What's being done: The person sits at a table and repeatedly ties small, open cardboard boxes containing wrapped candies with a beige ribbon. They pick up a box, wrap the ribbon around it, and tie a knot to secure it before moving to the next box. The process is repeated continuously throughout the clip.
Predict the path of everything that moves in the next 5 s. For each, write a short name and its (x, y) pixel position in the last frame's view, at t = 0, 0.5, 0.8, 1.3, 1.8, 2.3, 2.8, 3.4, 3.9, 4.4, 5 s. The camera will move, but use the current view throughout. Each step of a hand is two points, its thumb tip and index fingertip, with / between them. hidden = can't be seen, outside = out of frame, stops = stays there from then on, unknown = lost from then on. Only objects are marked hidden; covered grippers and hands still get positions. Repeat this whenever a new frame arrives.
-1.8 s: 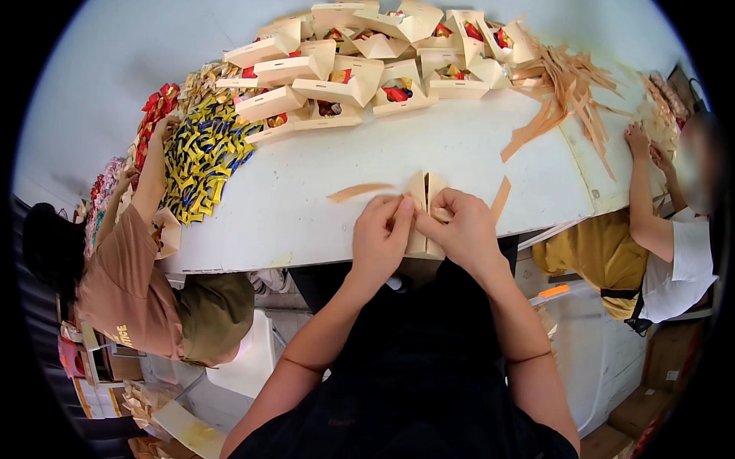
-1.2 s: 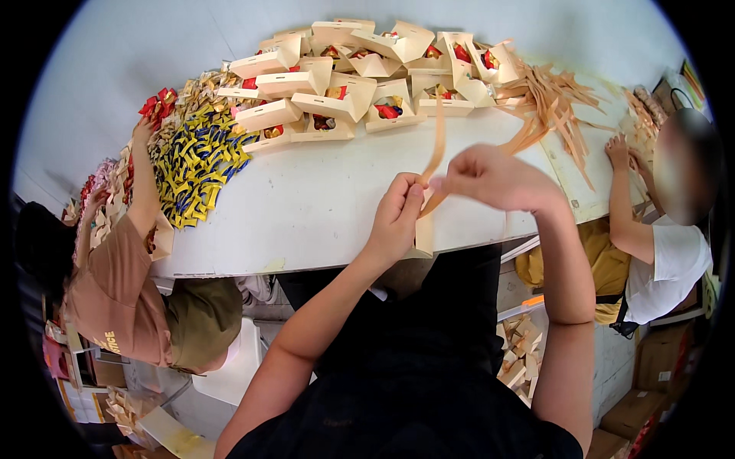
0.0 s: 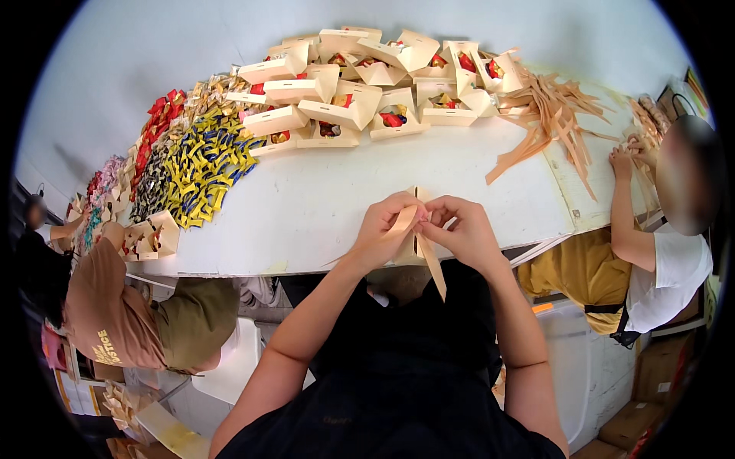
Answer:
cream cardboard candy box: (413, 225) (421, 229) (423, 235) (422, 237) (421, 236) (426, 238) (425, 238) (417, 235) (419, 229) (418, 231) (414, 234)
left hand: (422, 211)/(424, 219) (421, 223)/(430, 223) (421, 228)/(434, 219) (418, 224)/(421, 208) (422, 231)/(422, 211) (424, 232)/(427, 217) (423, 233)/(425, 225) (384, 226)/(385, 225) (302, 212)/(275, 195) (398, 249)/(399, 249) (417, 229)/(425, 219)
right hand: (422, 224)/(427, 209) (418, 217)/(428, 215) (428, 213)/(434, 217) (425, 217)/(430, 228) (427, 220)/(421, 223) (434, 220)/(431, 223) (436, 197)/(440, 204) (470, 181)/(480, 191) (466, 198)/(489, 160) (435, 220)/(436, 216) (433, 206)/(444, 226)

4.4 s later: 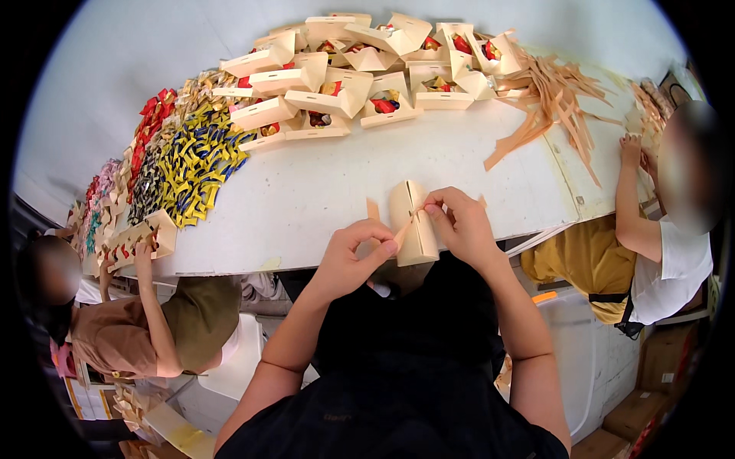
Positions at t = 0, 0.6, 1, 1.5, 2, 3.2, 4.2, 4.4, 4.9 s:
cream cardboard candy box: (413, 221) (408, 225) (409, 225) (406, 238) (411, 224) hidden hidden hidden hidden
cream cardboard candy box: (334, 93) (334, 93) (334, 93) (334, 93) (334, 93) (384, 171) (415, 205) (416, 211) (417, 221)
left hand: (392, 241)/(394, 241) (411, 220)/(420, 209) (400, 208)/(401, 190) (406, 216)/(407, 202) (395, 202)/(402, 204) (336, 170)/(328, 180) (406, 185)/(415, 177) (407, 192)/(418, 184) (408, 206)/(420, 199)
right hand: (431, 208)/(432, 205) (428, 195)/(441, 214) (422, 225)/(423, 220) (414, 219)/(416, 216) (443, 228)/(448, 232) (521, 239)/(523, 213) (418, 236)/(421, 213) (414, 231)/(423, 213) (415, 223)/(427, 202)

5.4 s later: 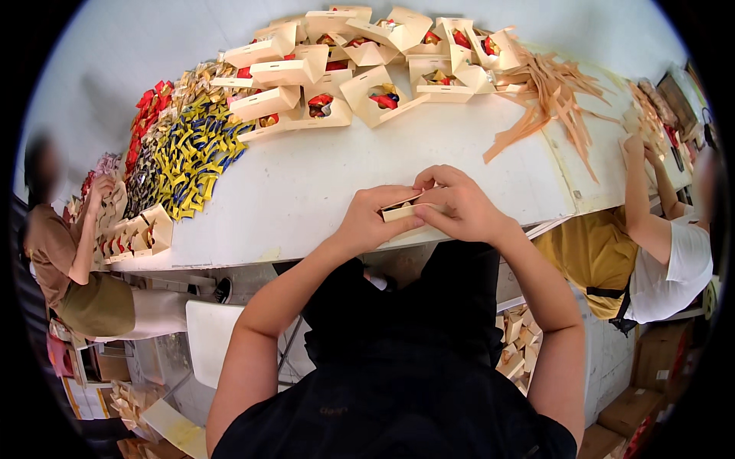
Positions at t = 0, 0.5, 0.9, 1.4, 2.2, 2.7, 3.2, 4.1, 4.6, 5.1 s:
beige ribbon: hidden hidden (519, 131) (514, 123) (598, 69) (494, 215) (489, 228) (488, 232) (483, 238) (482, 239)
left hand: (420, 224)/(423, 194) (416, 213)/(418, 195) (397, 212)/(393, 193) (401, 214)/(397, 194) (406, 219)/(401, 198) (404, 220)/(399, 193) (403, 220)/(399, 194) (403, 220)/(398, 194) (401, 219)/(397, 194) (387, 204)/(396, 200)
right hand: (419, 218)/(420, 207) (427, 205)/(429, 196) (495, 161)/(491, 154) (492, 143)/(495, 142) (592, 71)/(590, 68) (421, 211)/(428, 226) (411, 214)/(421, 227) (414, 212)/(418, 223) (408, 211)/(408, 219) (405, 213)/(405, 219)

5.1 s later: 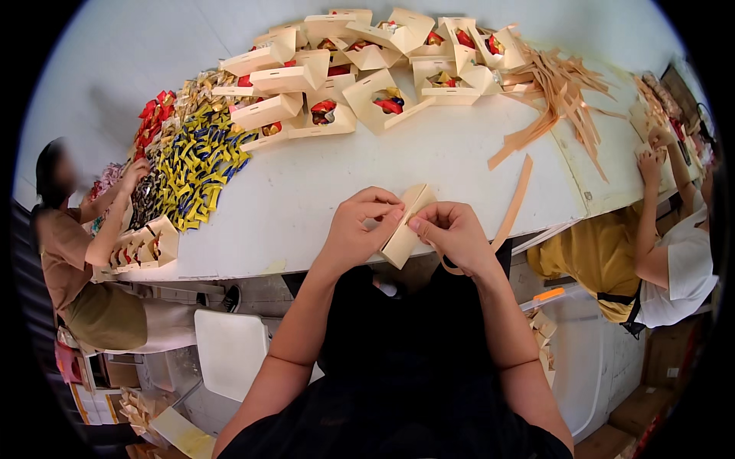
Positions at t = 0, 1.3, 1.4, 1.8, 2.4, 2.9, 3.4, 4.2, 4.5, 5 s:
cream cardboard candy box: (408, 225) (413, 208) (413, 207) (410, 208) (417, 212) (413, 217) (420, 206) (421, 215) (417, 215) (418, 210)
beige ribbon: (491, 247) (398, 202) (400, 193) (403, 189) (393, 161) (422, 192) (412, 184) (409, 196) (407, 198) (418, 198)
left hand: (393, 213)/(403, 208) (391, 210)/(394, 216) (390, 188)/(402, 192) (392, 165)/(401, 173) (411, 170)/(419, 180) (405, 169)/(421, 177) (417, 187)/(423, 182) (415, 201)/(423, 196) (404, 200)/(411, 200) (376, 195)/(393, 211)
right hand: (412, 221)/(412, 228) (405, 205)/(437, 225) (404, 200)/(436, 221) (406, 197)/(418, 212) (445, 89)/(430, 100) (418, 213)/(427, 207) (417, 190)/(424, 189) (422, 183)/(426, 192) (417, 193)/(414, 198) (488, 161)/(476, 173)

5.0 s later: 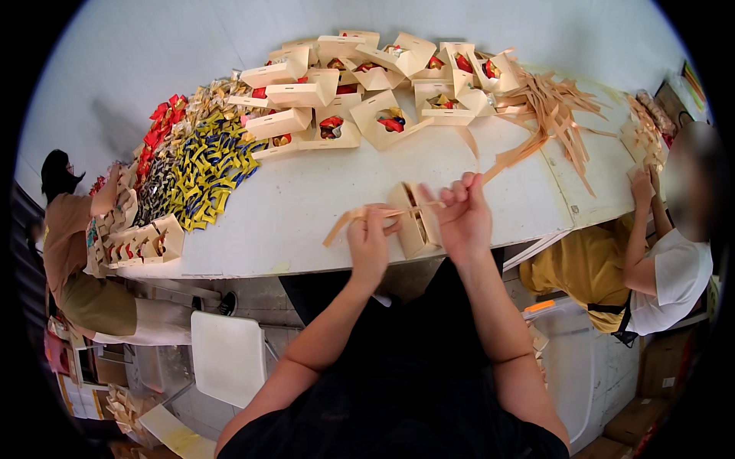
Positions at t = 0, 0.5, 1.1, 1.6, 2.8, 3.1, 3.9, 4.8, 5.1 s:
cream cardboard candy box: (415, 219) (418, 221) (423, 219) (414, 223) (425, 235) (426, 242) hidden hidden hidden
beige ribbon: (415, 209) (416, 210) (425, 213) (433, 212) (433, 231) (429, 238) hidden hidden hidden
cream cardboard candy box: (388, 119) (388, 119) (388, 119) (388, 119) (388, 119) (388, 119) (389, 131) (414, 215) (412, 222)
left hand: (376, 205)/(391, 221) (353, 228)/(354, 260) (399, 248)/(401, 245) (421, 216)/(426, 204) (424, 230)/(427, 218) (418, 222)/(424, 228) (397, 160)/(396, 157) (404, 186)/(409, 185) (404, 205)/(414, 198)
right hand: (480, 176)/(468, 187) (506, 190)/(525, 181) (435, 212)/(441, 208) (448, 204)/(452, 225) (425, 228)/(429, 223) (435, 231)/(436, 232) (525, 285)/(537, 285) (435, 247)/(436, 238) (425, 247)/(433, 239)

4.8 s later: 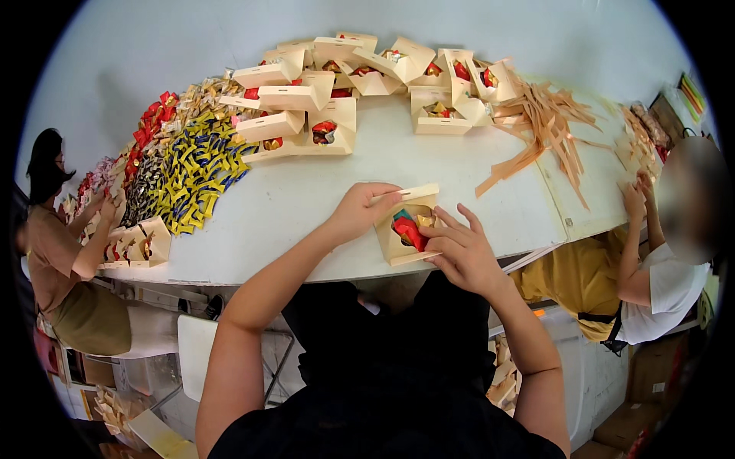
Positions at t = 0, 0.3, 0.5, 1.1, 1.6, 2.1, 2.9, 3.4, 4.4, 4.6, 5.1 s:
cream cardboard candy box: (409, 226) (406, 234) (404, 236) (413, 238) (407, 230) (410, 231) (408, 231) (415, 244) stops
beige ribbon: hidden hidden hidden (515, 164) (518, 161) (499, 169) (472, 216) (476, 220) (412, 213) (414, 210) (427, 206)
left hand: (399, 196)/(404, 194) (398, 215)/(408, 208) (402, 222)/(413, 214) (407, 248)/(412, 224) (404, 241)/(402, 215) (409, 236)/(407, 213) (407, 239)/(408, 222) (393, 218)/(396, 222) (404, 202)/(413, 207) (408, 202)/(416, 206) (413, 208)/(423, 219)
right hand: (429, 259)/(431, 250) (419, 259)/(427, 252) (412, 242)/(422, 238) (415, 237)/(426, 218) (485, 181)/(487, 178) (464, 186)/(461, 204) (417, 226)/(414, 235) (405, 237)/(430, 244) (406, 237)/(427, 242) (416, 241)/(431, 245) (459, 173)/(461, 193)

